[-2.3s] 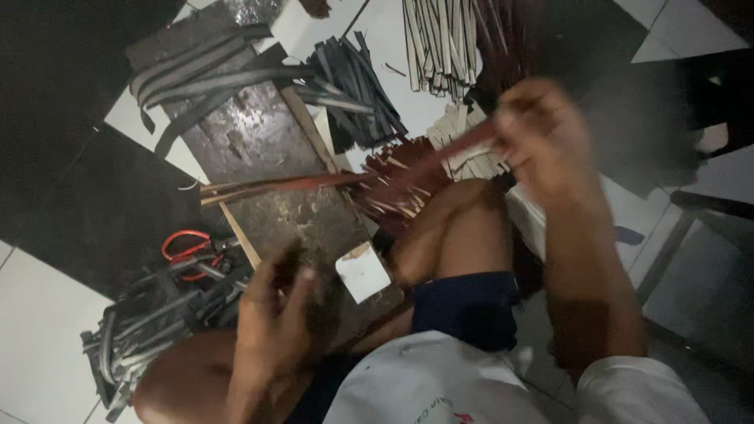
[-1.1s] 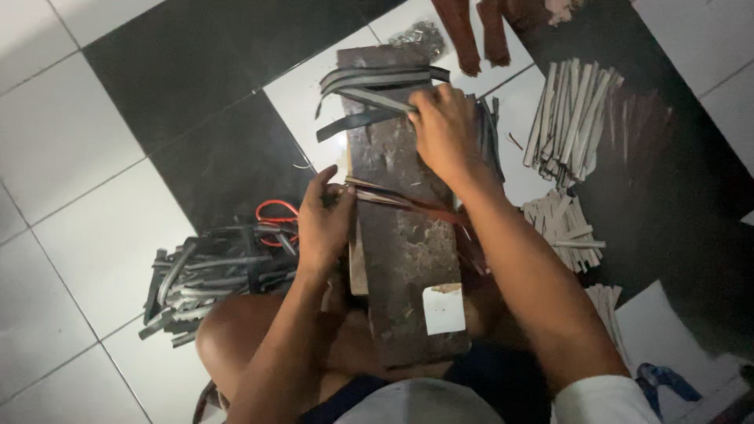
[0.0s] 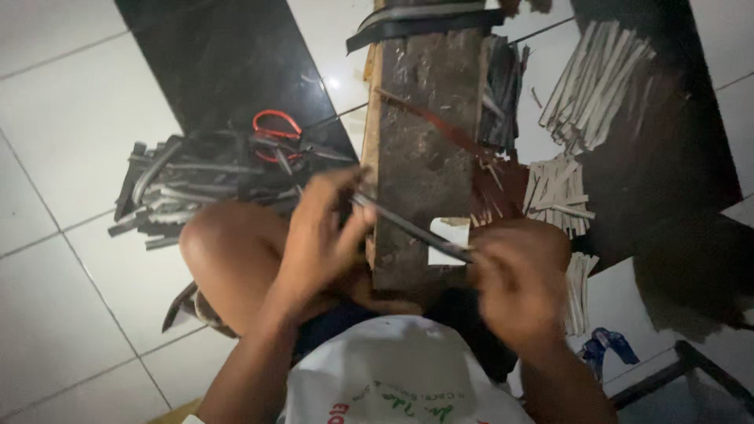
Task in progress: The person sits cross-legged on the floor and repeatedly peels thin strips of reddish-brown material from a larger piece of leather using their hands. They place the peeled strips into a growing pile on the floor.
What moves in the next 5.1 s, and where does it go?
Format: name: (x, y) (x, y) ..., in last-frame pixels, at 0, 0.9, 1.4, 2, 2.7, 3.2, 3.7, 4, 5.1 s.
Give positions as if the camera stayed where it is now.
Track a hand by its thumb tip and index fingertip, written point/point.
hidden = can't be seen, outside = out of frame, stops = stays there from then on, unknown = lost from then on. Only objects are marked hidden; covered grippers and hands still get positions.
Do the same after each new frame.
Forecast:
reddish-brown leather strip: (438, 125) (428, 225) (422, 218) (424, 223) (420, 223) (407, 209) (420, 225) stops
dark grey padding strip: (406, 226) (401, 209) hidden hidden hidden hidden hidden hidden hidden
left hand: (372, 217)/(357, 179) (373, 192)/(372, 180) (383, 187)/(373, 176) (380, 199)/(389, 185) (378, 229)/(392, 199) (376, 222)/(389, 192) (375, 222)/(392, 194) (377, 224)/(395, 198) (392, 236)/(407, 209)
right hand: (482, 254)/(485, 244) (409, 201)/(411, 199) (404, 199)/(407, 197) (423, 221)/(436, 220) (427, 223)/(435, 225) (402, 206)/(420, 206) (431, 229)/(439, 229) (431, 231)/(440, 232) (445, 243)/(451, 240)

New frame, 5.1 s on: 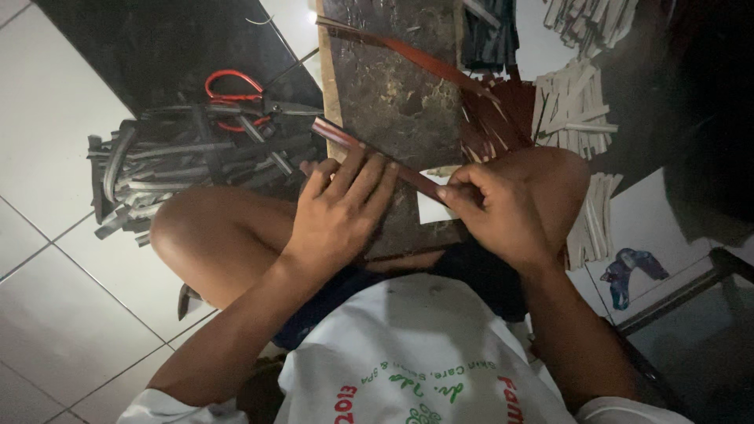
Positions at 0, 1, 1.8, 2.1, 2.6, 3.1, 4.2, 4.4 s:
reddish-brown leather strip: (406, 174) (371, 160) (360, 154) (356, 152) (358, 153) (363, 154) (433, 210) (459, 206)
left hand: (377, 197)/(389, 163) (375, 204)/(389, 167) (385, 207)/(398, 176) (403, 218)/(419, 184) (407, 216)/(424, 184) (399, 213)/(420, 183) (389, 140)/(393, 142) (413, 110)/(420, 116)
right hand: (442, 192)/(449, 188) (421, 183)/(431, 172) (440, 193)/(450, 191) (441, 194)/(452, 192) (449, 208)/(450, 192) (457, 204)/(457, 182) (481, 288)/(480, 296) (498, 280)/(497, 286)

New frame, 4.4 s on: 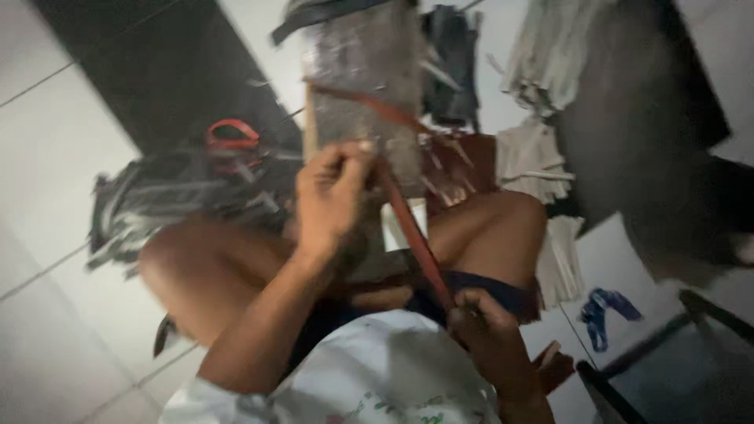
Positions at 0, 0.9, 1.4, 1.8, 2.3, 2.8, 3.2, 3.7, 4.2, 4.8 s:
reddish-brown leather strip: (377, 106) (377, 106) (377, 106) (377, 106) (366, 88) (385, 200) (379, 193) (374, 188) (377, 190) (379, 196)
dark grey padding strip: (330, 6) (330, 6) outside (335, 177) (371, 193) (375, 207) hidden hidden hidden hidden
left hand: (365, 148)/(373, 153) (300, 174)/(310, 171) (292, 169)/(299, 162) (289, 149)/(296, 136) (346, 180)/(320, 157) (330, 188)/(328, 165) (324, 182)/(316, 162) (315, 172)/(309, 158) (320, 165)/(312, 158) (324, 187)/(333, 172)
right hand: (458, 308)/(458, 314) (507, 93)/(512, 82) outside (378, 189)/(376, 174) (338, 80)/(338, 65) (381, 199)/(381, 194) (364, 185)/(368, 186) (359, 177)/(363, 180) (365, 181)/(376, 181) (373, 191)/(386, 188)

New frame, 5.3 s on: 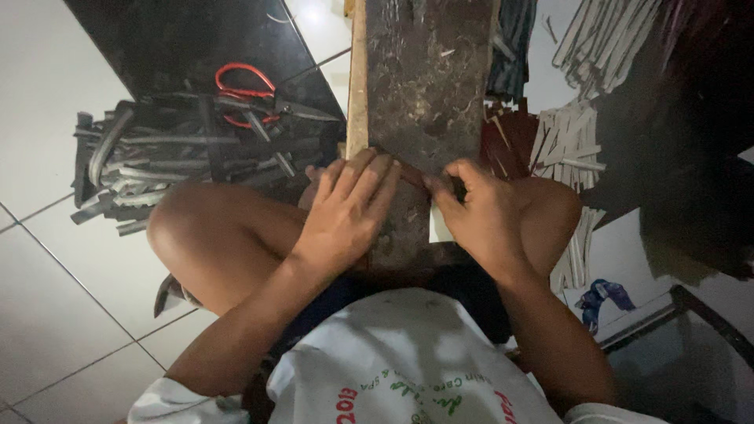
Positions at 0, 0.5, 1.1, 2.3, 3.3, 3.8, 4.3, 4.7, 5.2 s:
reddish-brown leather strip: (419, 180) (413, 173) (425, 183) (412, 173) (402, 169) (379, 157) (376, 156) (378, 158) (382, 162)
left hand: (380, 202)/(391, 159) (377, 196)/(389, 159) (382, 195)/(403, 164) (393, 199)/(414, 172) (415, 214)/(433, 182) (413, 215)/(433, 183) (416, 219)/(441, 187) (423, 224)/(446, 193) (419, 224)/(448, 197)
right hand: (429, 183)/(445, 176) (421, 177)/(437, 171) (443, 191)/(454, 189) (450, 194)/(460, 192) (469, 208)/(475, 203) (452, 203)/(461, 191) (465, 208)/(468, 199) (476, 210)/(480, 195) (473, 220)/(479, 193)

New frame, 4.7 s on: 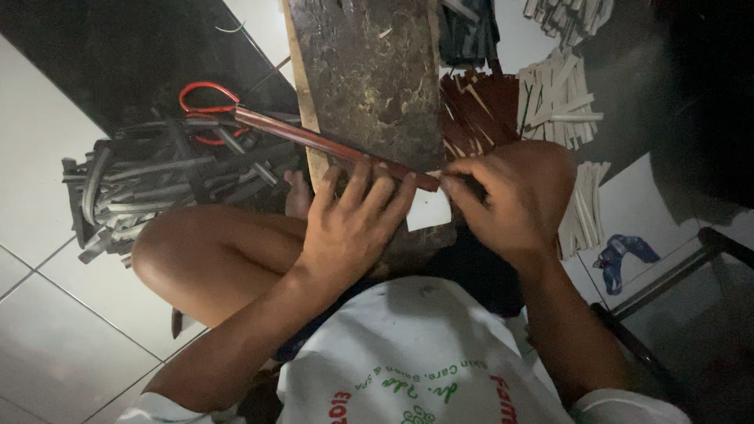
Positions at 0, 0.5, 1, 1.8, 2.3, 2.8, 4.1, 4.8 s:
reddish-brown leather strip: (338, 150) (340, 154) (339, 164) (438, 213) outside hidden hidden hidden
left hand: (393, 210)/(408, 174) (390, 210)/(412, 178) (394, 228)/(394, 215) (393, 127)/(397, 160) (453, 90)/(453, 73) (429, 60)/(426, 30) (355, 32)/outside (377, 49)/outside
right hand: (448, 186)/(451, 169) (444, 197)/(444, 168) (415, 236)/(419, 225) (481, 287)/(471, 285) (674, 78)/(669, 76) (434, 108)/(442, 73) (354, 163)/(371, 110) (371, 175)/(425, 117)

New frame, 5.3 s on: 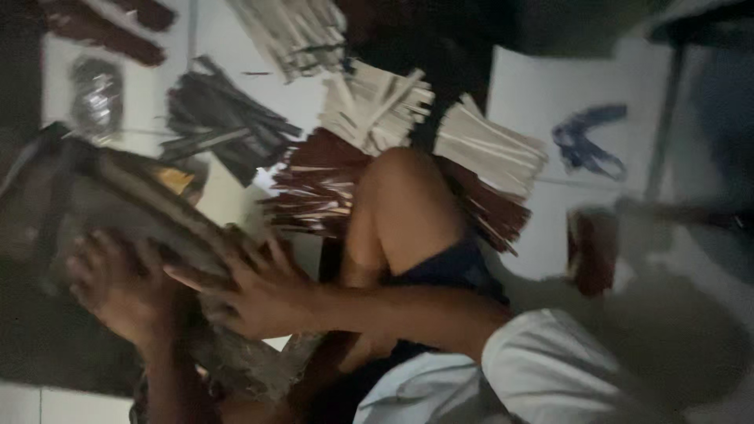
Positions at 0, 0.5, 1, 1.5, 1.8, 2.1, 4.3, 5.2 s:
bundle of dark grey strips: (226, 121) (226, 121) (226, 121) (214, 101) (219, 83) (213, 35) (36, 219) (119, 229)
left hand: (145, 243)/(97, 234) (155, 216)/(110, 203) (138, 219)/(88, 202) (125, 225)/(83, 210) (123, 226)/(85, 211) (123, 226)/(84, 212) (39, 326)/(46, 314) (245, 303)/(219, 291)
right hand: (215, 320)/(179, 268) (229, 290)/(195, 228) (168, 140)/(191, 39) (191, 132)/(177, 44) (191, 108)/(201, 37) (186, 66)/outside (48, 229)/(6, 196) (492, 231)/(490, 189)

